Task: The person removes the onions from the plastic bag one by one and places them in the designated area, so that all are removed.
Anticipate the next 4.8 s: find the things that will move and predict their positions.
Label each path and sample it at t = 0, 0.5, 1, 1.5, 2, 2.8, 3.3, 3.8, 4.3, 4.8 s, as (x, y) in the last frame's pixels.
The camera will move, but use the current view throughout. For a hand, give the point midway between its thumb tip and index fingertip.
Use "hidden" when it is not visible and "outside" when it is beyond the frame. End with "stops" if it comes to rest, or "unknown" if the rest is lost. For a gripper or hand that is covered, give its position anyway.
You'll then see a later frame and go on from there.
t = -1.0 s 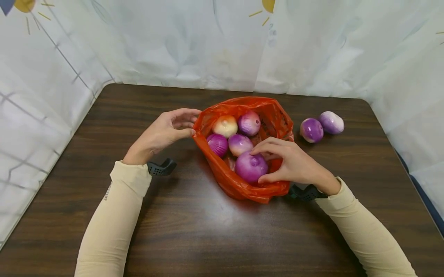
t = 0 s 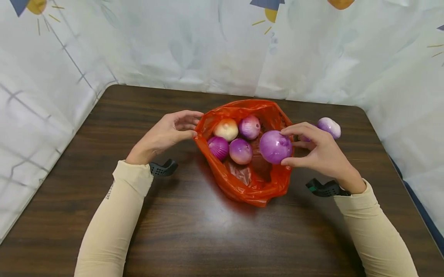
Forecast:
light purple onion: (275, 147) (305, 135) (314, 142) (307, 154) (303, 157) (302, 155) stops
right hand: (278, 151) (309, 137) (316, 144) (306, 154) (300, 157) (302, 155) (304, 151) (293, 135) (271, 119) (244, 123)

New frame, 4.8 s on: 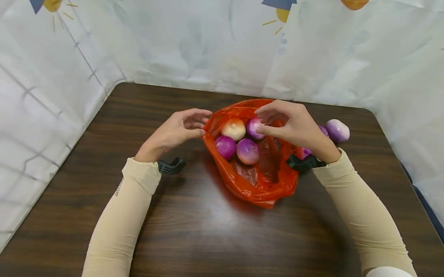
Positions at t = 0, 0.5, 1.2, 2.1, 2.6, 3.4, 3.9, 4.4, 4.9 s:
right hand: (253, 122) (244, 135) (245, 146) (243, 148) (242, 152) (242, 153) (242, 155) (243, 154) (248, 150)

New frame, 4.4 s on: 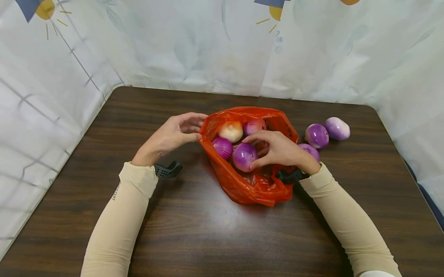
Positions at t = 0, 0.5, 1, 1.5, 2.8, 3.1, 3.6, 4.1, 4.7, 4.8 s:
purple and white onion: (245, 157) (249, 154) (255, 148) (260, 144) (301, 139) (315, 138) (329, 142) (335, 144) (335, 149) (335, 150)
right hand: (240, 156) (244, 152) (251, 145) (257, 143) (300, 138) (315, 137) (333, 140) (340, 142) (338, 146) (338, 147)

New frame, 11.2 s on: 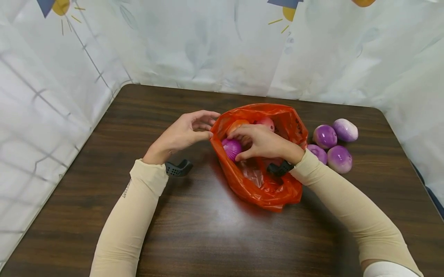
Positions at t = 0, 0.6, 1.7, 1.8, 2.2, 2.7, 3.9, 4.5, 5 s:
dark magenta striped onion: (232, 149) (233, 150) (245, 148) (246, 147) (254, 142) (268, 137) (318, 132) (338, 135) (354, 136)
right hand: (225, 150) (225, 152) (244, 145) (246, 145) (255, 140) (270, 135) (324, 130) (345, 134) (361, 137)

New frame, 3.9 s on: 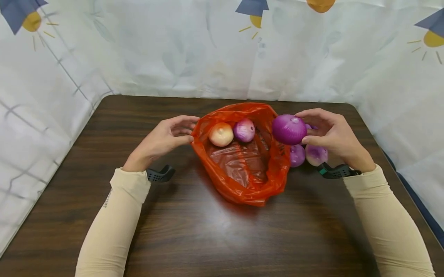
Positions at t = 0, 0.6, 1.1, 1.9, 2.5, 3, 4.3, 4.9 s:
dark magenta striped onion: (289, 129) (309, 131) (324, 132) (335, 131) (339, 134) (341, 137) (335, 145) (335, 145)
right hand: (295, 128) (315, 130) (330, 132) (342, 133) (346, 136) (348, 138) (346, 145) (351, 141)

